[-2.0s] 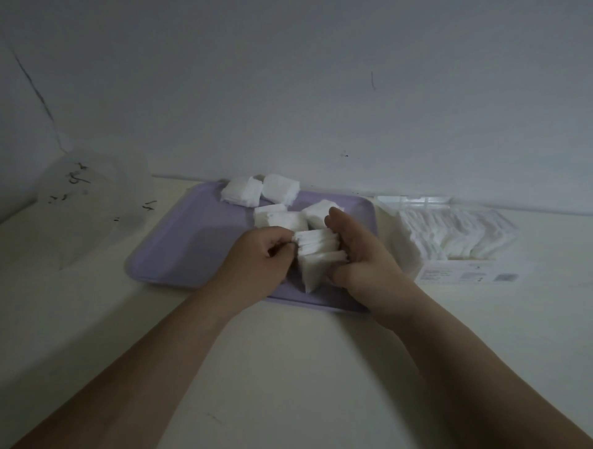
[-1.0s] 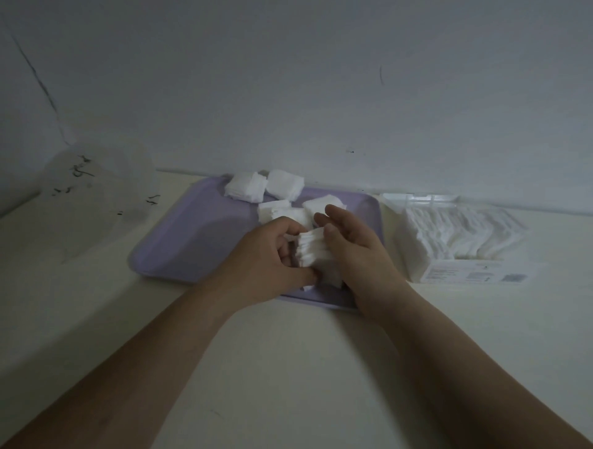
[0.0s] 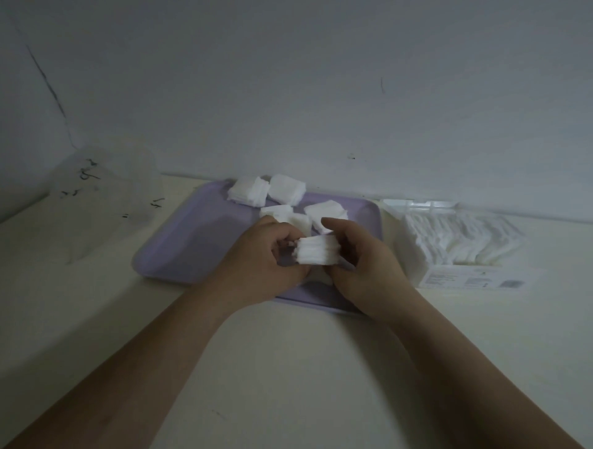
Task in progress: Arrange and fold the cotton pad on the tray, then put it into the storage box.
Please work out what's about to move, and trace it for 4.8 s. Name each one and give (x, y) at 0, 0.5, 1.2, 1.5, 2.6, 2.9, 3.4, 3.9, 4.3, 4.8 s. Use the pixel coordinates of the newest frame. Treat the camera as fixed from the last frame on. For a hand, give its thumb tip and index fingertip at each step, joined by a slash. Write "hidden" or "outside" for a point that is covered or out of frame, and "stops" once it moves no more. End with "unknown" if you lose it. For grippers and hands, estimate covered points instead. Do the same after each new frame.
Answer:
stack of white cotton pads: (317, 252) (316, 253) (363, 227) (359, 228) (329, 243) (321, 263) (321, 260) (314, 261) (316, 268) (311, 268)
stack of white cotton pads: (325, 213) (325, 213) (335, 214) (317, 238) (319, 274) hidden hidden hidden hidden hidden
left hand: (310, 268)/(308, 252) (303, 237)/(294, 258) (330, 228)/(326, 221) (308, 231)/(293, 243) (313, 277)/(311, 270) (315, 275)/(304, 269) (319, 285)/(305, 263) (319, 296)/(321, 254) (333, 290)/(323, 262) (326, 294)/(321, 272)
right hand: (330, 262)/(326, 224) (323, 264)/(310, 232) (364, 237)/(382, 208) (361, 239)/(378, 208) (330, 262)/(338, 246) (327, 267)/(329, 246) (325, 278)/(321, 232) (332, 254)/(324, 222) (327, 237)/(321, 226) (325, 252)/(311, 229)

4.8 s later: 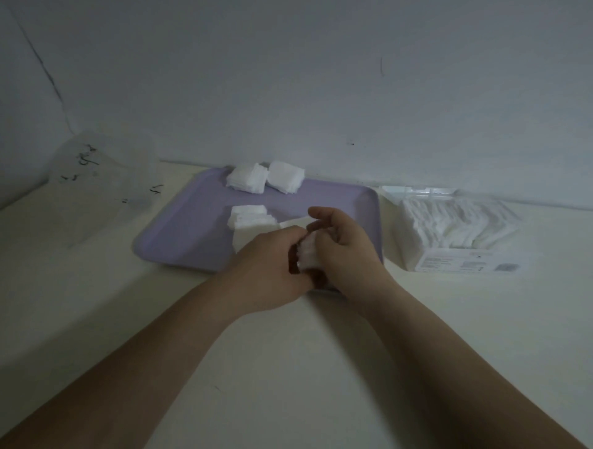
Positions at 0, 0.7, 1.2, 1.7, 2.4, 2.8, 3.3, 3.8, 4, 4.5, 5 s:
stack of white cotton pads: (309, 252) (314, 232) (308, 229) (308, 245) (311, 242) (314, 245) (331, 220) (393, 211) (454, 187) (506, 205) (465, 214)
left hand: (323, 276)/(318, 255) (318, 253)/(312, 233) (305, 246)/(306, 231) (313, 271)/(305, 246) (310, 267)/(321, 236) (310, 269)/(317, 242) (315, 228)/(319, 215) (377, 210)/(379, 209) (416, 197)/(412, 191) (443, 238)/(453, 230) (444, 237)/(446, 232)
right hand: (322, 236)/(309, 213) (319, 252)/(320, 212) (320, 241)/(320, 203) (329, 266)/(317, 216) (321, 276)/(313, 215) (316, 267)/(309, 224) (334, 221)/(331, 208) (403, 205)/(384, 207) (459, 183)/(452, 189) (490, 221)/(506, 211) (468, 220)/(486, 207)

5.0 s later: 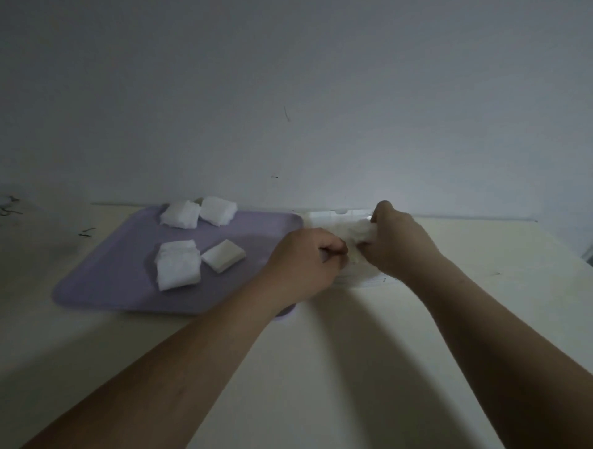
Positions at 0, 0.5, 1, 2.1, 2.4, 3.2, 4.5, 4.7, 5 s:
single thin white cotton pad: hidden hidden hidden hidden (233, 238) (251, 232) (234, 236) stops
left hand: (344, 255)/(346, 250) (343, 257)/(347, 252) (338, 255)/(324, 244) (182, 267)/(188, 244) (174, 262)/(189, 240) (240, 254)/(237, 252) (230, 240)/(234, 243) stops
right hand: (366, 237)/(379, 225) (351, 259)/(382, 257) (345, 249)/(362, 259) (208, 260)/(219, 249) (245, 245)/(251, 258) (247, 240)/(236, 252) (242, 246)/(225, 248) (239, 243)/(228, 247) (238, 252)/(222, 240)

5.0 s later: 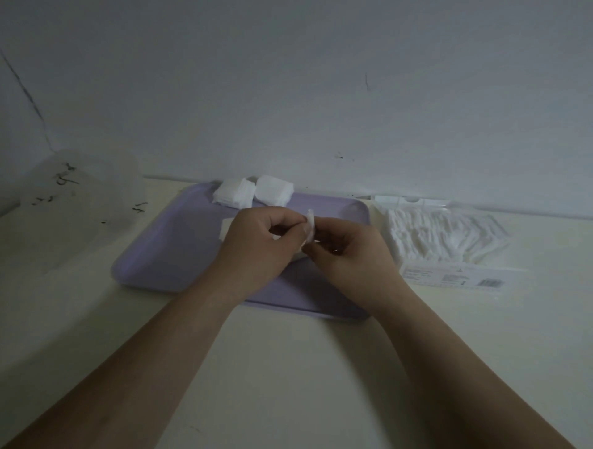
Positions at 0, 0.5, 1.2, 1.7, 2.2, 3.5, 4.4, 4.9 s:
thin stack of white cotton pads: (287, 244) (287, 244) (287, 244) (287, 244) (295, 243) (302, 235) (310, 235) (303, 246)
single thin white cotton pad: (310, 224) (312, 227) (313, 228) (320, 230) (324, 231) (312, 241) hidden hidden
left hand: (303, 226)/(310, 230) (303, 226)/(308, 233) (305, 228)/(309, 235) (290, 225)/(292, 232) (303, 257)/(287, 245) (304, 243)/(314, 232) (299, 242)/(307, 230) (303, 263)/(299, 258)
right hand: (312, 242)/(296, 227) (319, 234)/(301, 234) (308, 244)/(311, 242) (340, 232)/(335, 243) (338, 238)/(341, 232) (322, 232)/(321, 239) (315, 241)/(320, 226) (322, 264)/(326, 221)

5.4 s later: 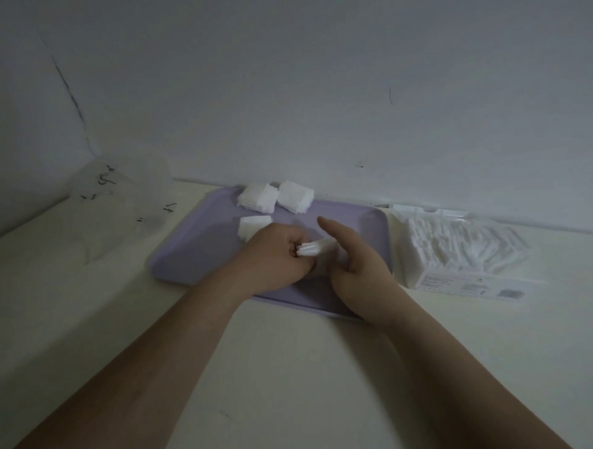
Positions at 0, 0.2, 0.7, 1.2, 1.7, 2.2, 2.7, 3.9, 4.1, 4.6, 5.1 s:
thin stack of white cotton pads: (317, 249) (310, 252) (330, 247) (336, 247) (321, 243) (311, 262) (309, 262) (307, 258) (311, 256) (326, 245) (334, 244)
thick stack of white cotton pads: (255, 231) (255, 231) (269, 242) (282, 247) (310, 272) hidden hidden hidden hidden hidden hidden
small stack of white cotton pads: (255, 221) (255, 221) (255, 221) (255, 221) (255, 221) (255, 221) (255, 221) (255, 221) (255, 221) (282, 236) (286, 243)
left hand: (311, 259)/(308, 261) (312, 261)/(311, 264) (262, 233)/(245, 226) (282, 259)/(276, 226) (296, 281)/(301, 254) (304, 283)/(298, 231) (307, 287)/(302, 263) (304, 263)/(293, 257) (296, 257)/(300, 243) (270, 218)/(271, 220) (282, 249)/(284, 241)
right hand: (337, 272)/(323, 226) (327, 266)/(320, 238) (333, 246)/(333, 241) (339, 244)/(341, 235) (336, 261)/(329, 245) (318, 279)/(309, 245) (316, 246)/(326, 224) (322, 276)/(314, 229) (316, 259)/(322, 228) (336, 244)/(340, 224) (341, 243)/(351, 221)

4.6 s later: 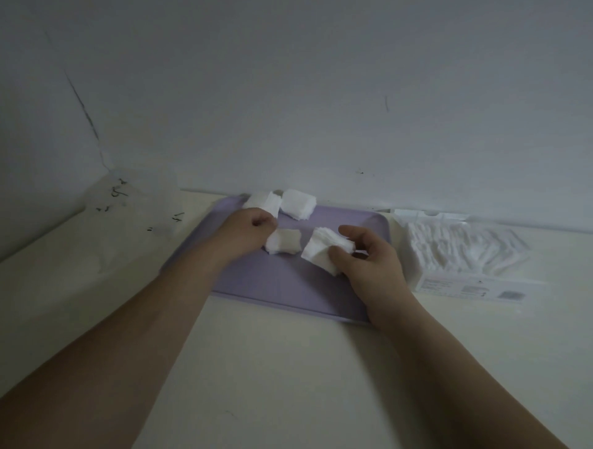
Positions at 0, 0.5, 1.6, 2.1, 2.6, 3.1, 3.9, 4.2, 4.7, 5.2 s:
thin stack of white cotton pads: (327, 250) (335, 248) (309, 261) (308, 261) (312, 264) (316, 235) (325, 237) (323, 244) (312, 248) (302, 255)
stack of white cotton pads: (263, 203) (263, 203) (263, 203) (263, 203) (263, 203) (270, 204) (276, 256) (270, 252) (297, 276) (286, 258)
left hand: (273, 224)/(274, 227) (284, 255)/(287, 247) (309, 288)/(310, 257) (312, 285)/(310, 262) (298, 248)/(291, 266) (257, 197)/(261, 198) (274, 260)/(266, 228) (273, 260)/(264, 247) (293, 280)/(293, 256) (293, 273)/(277, 255)
right hand: (336, 249)/(340, 229) (342, 247)/(351, 226) (320, 278)/(315, 236) (311, 292)/(314, 232) (305, 286)/(313, 244) (313, 236)/(325, 221) (320, 235)/(333, 227) (317, 242)/(332, 232) (311, 272)/(318, 243) (297, 287)/(313, 240)

